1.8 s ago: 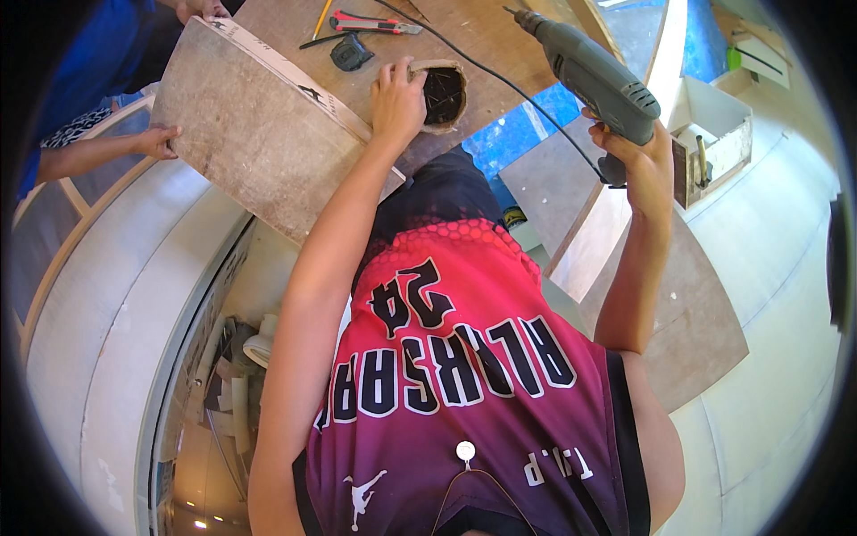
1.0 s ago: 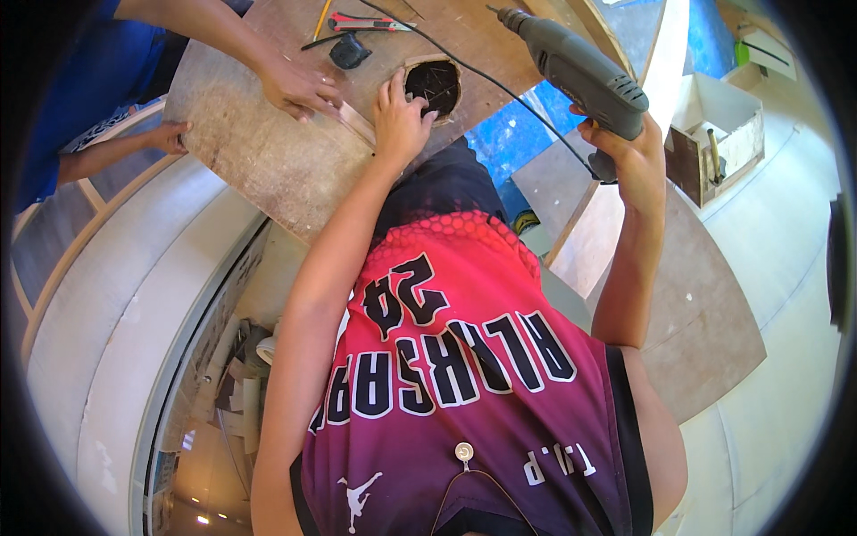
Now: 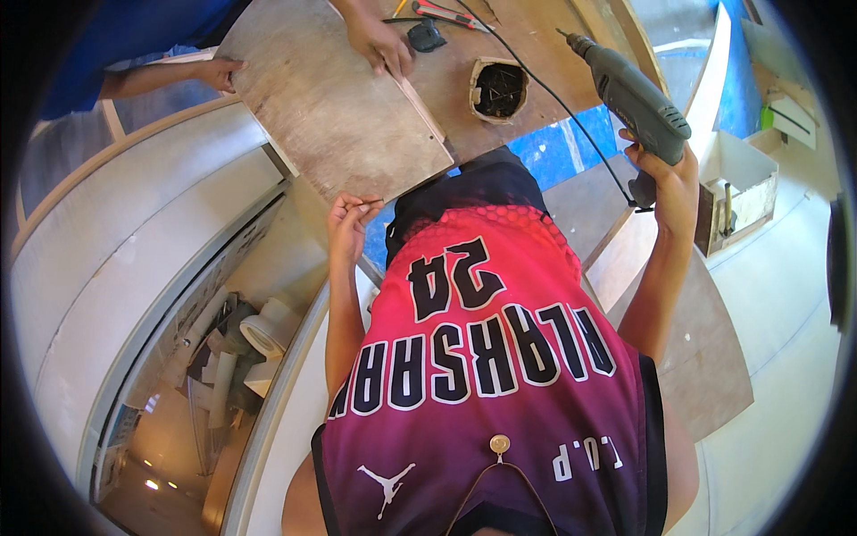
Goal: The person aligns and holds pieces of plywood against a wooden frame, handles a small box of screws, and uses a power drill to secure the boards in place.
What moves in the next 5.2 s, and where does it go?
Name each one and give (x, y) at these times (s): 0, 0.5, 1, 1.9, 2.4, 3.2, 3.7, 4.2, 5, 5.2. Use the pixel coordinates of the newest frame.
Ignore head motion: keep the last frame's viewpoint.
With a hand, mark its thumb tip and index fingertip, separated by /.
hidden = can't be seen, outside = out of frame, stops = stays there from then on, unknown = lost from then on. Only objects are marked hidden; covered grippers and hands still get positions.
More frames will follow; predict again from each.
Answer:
grey corded power drill: (637, 102) (605, 82) (502, 40) outside outside outside outside hidden hidden hidden
small black screw: (371, 202) (380, 159) (379, 35) outside outside outside outside outside outside outside
left hand: (363, 207)/(357, 203) (370, 158)/(371, 152) (357, 28)/(368, 25) outside outside outside outside outside outside outside
right hand: (638, 153)/(640, 120) (623, 148)/(618, 107) (553, 102)/(531, 42) outside outside unknown

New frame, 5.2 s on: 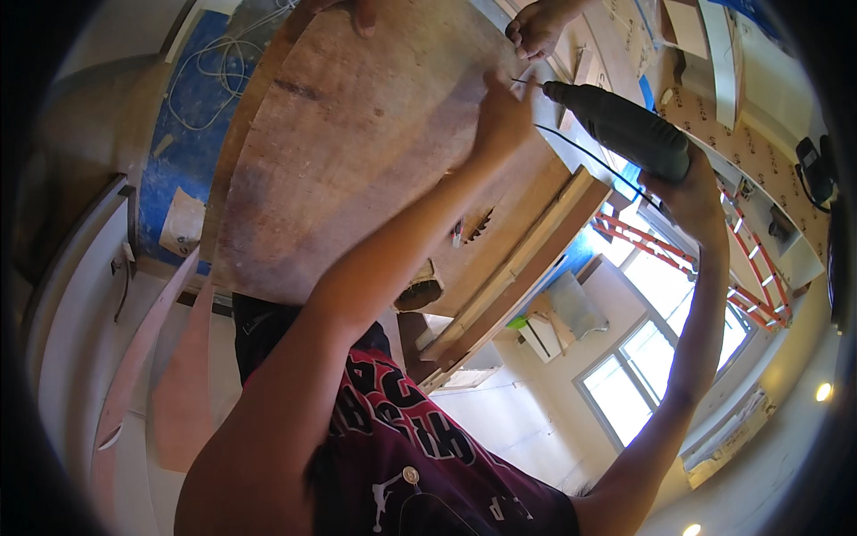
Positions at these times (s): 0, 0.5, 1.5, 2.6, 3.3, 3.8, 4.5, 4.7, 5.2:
grey corded power drill: (627, 129) (636, 118) (624, 108) (602, 99) (561, 321) (514, 366) (498, 373) stops
left hand: (549, 78)/(528, 71) (677, 170)/(635, 112) (669, 155)/(624, 104) (629, 127)/(606, 75) (400, 278)/(407, 270) (395, 254)/(406, 246) (406, 253)/(411, 245) (401, 249)/(406, 243) (401, 263)/(405, 259)
right hand: (643, 176)/(652, 143) (650, 168)/(654, 143) (644, 155)/(649, 132) (624, 139)/(622, 98) (536, 346)/(550, 327) (490, 381)/(502, 366) (474, 387)/(484, 373) stops

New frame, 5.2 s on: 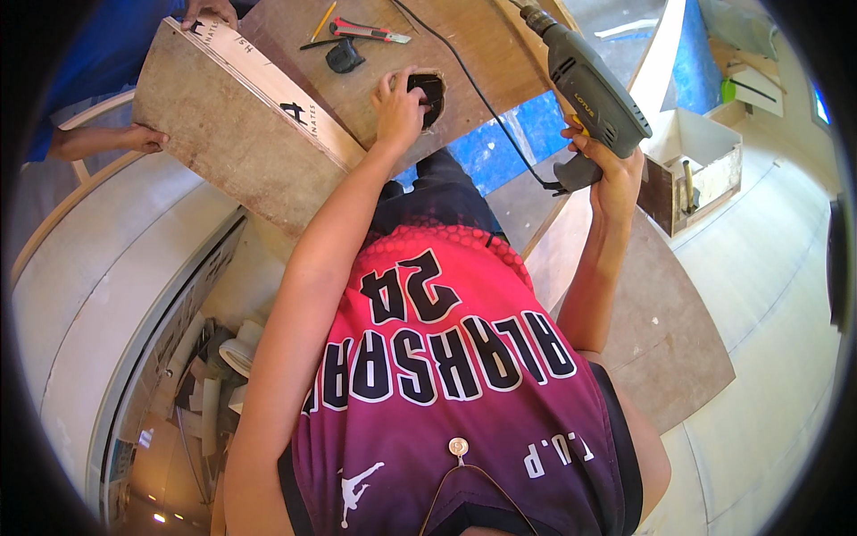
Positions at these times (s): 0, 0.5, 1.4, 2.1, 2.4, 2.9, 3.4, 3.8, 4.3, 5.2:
grey corded power drill: (595, 91) (591, 94) (583, 97) (563, 89) (554, 92) (528, 96) (403, 145) (370, 122) (296, 79) (255, 56)
small black screw: hidden hidden hidden (408, 128) (355, 161) (303, 162) (314, 125) (296, 109) (300, 72) (299, 63)
left hand: (425, 107)/(421, 102) (405, 105)/(404, 98) (434, 119)/(431, 115) (411, 134)/(409, 122) (353, 153)/(352, 145) (297, 169)/(300, 163) (305, 127)/(314, 123) (293, 114)/(300, 108) (299, 77)/(300, 68) (299, 66)/(296, 58)
right hand: (583, 138)/(585, 109) (580, 140)/(583, 111) (574, 144)/(579, 115) (560, 137)/(561, 108) (556, 142)/(555, 113) (540, 155)/(534, 120) (443, 188)/(427, 128) (413, 158)/(391, 100) (340, 85)/(296, 51) (277, 48)/(245, 35)

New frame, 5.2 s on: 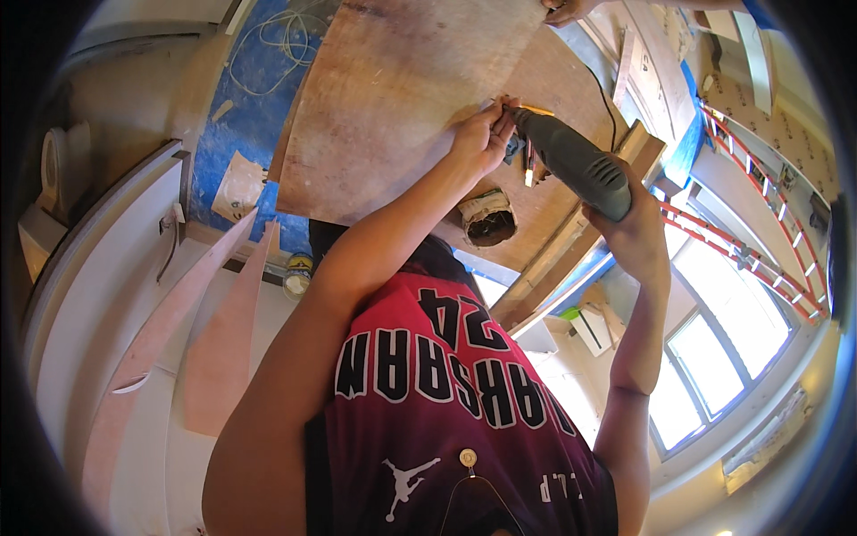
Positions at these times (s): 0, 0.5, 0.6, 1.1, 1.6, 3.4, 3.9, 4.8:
grey corded power drill: (576, 161) (579, 156) (578, 157) (561, 167) (577, 166) (579, 142) stops
left hand: (493, 103)/(502, 98) (495, 102)/(504, 99) (494, 102)/(502, 100) (496, 102)/(504, 101) (497, 98)/(506, 98) (499, 98)/(509, 98) (519, 116)/(506, 99) (624, 191)/(601, 120)
right hand: (593, 210)/(601, 160) (600, 203)/(601, 150) (598, 202)/(600, 148) (594, 214)/(588, 156) (604, 217)/(605, 159) (616, 176)/(601, 123) (619, 172)/(601, 119) (623, 182)/(603, 123)

